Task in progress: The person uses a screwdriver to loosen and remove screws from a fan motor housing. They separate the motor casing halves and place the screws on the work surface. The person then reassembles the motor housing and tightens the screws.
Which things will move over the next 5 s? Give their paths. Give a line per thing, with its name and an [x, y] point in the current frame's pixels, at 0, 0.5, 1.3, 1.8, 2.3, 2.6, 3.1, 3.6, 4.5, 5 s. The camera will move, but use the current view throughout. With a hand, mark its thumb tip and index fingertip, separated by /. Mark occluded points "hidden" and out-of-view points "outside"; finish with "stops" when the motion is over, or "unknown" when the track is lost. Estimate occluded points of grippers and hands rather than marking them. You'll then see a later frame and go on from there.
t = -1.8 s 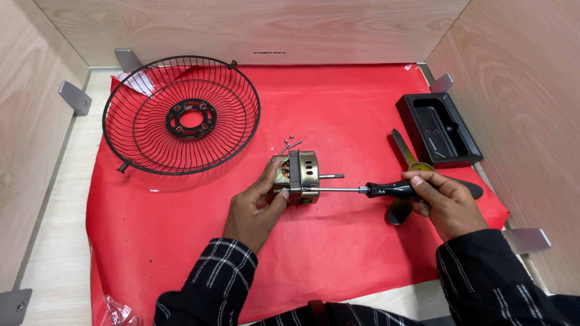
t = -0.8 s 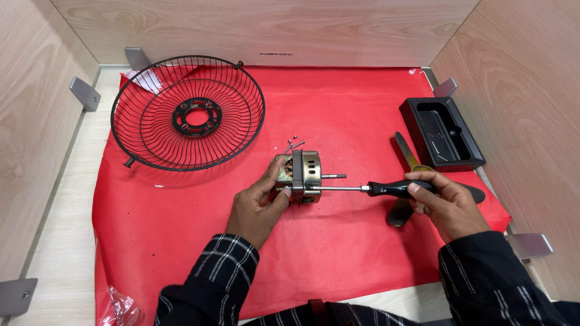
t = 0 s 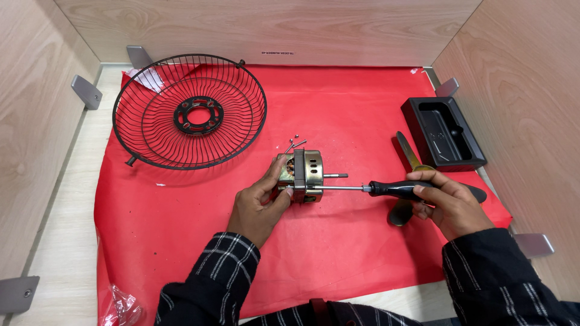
right hand: [420, 188]/[410, 178] [418, 172]/[410, 176] [421, 186]/[415, 174] [421, 176]/[405, 178] [421, 187]/[416, 175] [421, 183]/[412, 176] [428, 189]/[411, 177] [429, 174]/[418, 172] [425, 183]/[418, 175] [423, 190]/[418, 179]

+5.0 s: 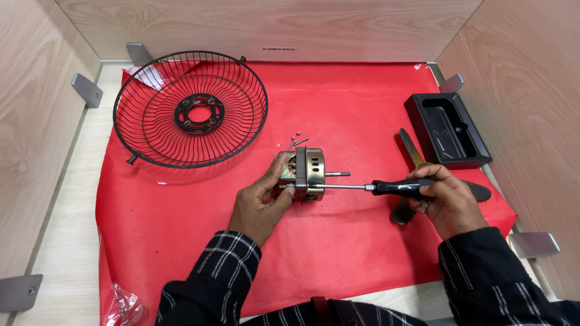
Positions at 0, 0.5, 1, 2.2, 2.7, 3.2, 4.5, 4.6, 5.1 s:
right hand: [425, 186]/[421, 175] [425, 180]/[419, 173] [422, 177]/[411, 173] [422, 189]/[413, 175] [423, 180]/[413, 172] [423, 185]/[412, 174] [424, 179]/[416, 170] [426, 173]/[418, 171] [421, 174]/[414, 173]

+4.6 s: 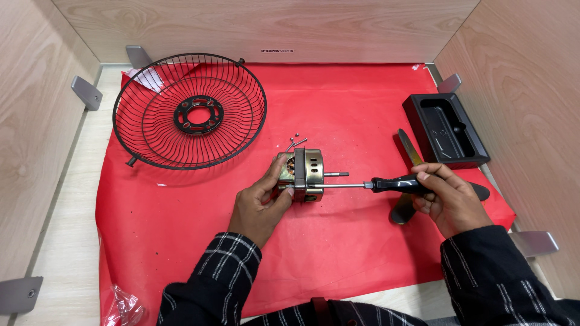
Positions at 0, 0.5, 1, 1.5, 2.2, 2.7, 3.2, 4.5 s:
right hand: [425, 173]/[417, 171] [421, 174]/[413, 173] [425, 180]/[415, 174] [421, 179]/[410, 177] [423, 176]/[410, 179] [423, 180]/[412, 174] [421, 176]/[407, 174] [418, 189]/[411, 179]

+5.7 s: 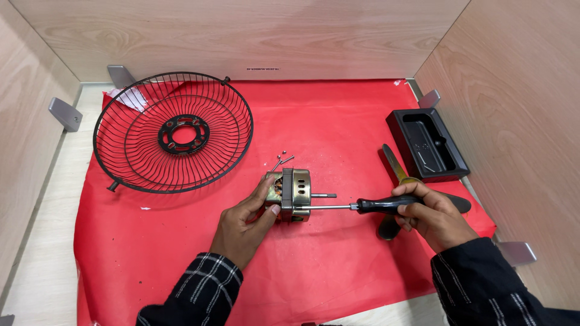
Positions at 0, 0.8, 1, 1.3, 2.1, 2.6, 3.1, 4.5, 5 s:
right hand: [404, 209]/[395, 194] [401, 201]/[389, 194] [400, 196]/[390, 193] [401, 209]/[392, 192] [404, 199]/[396, 194] [403, 202]/[397, 190] [404, 201]/[395, 192] stops

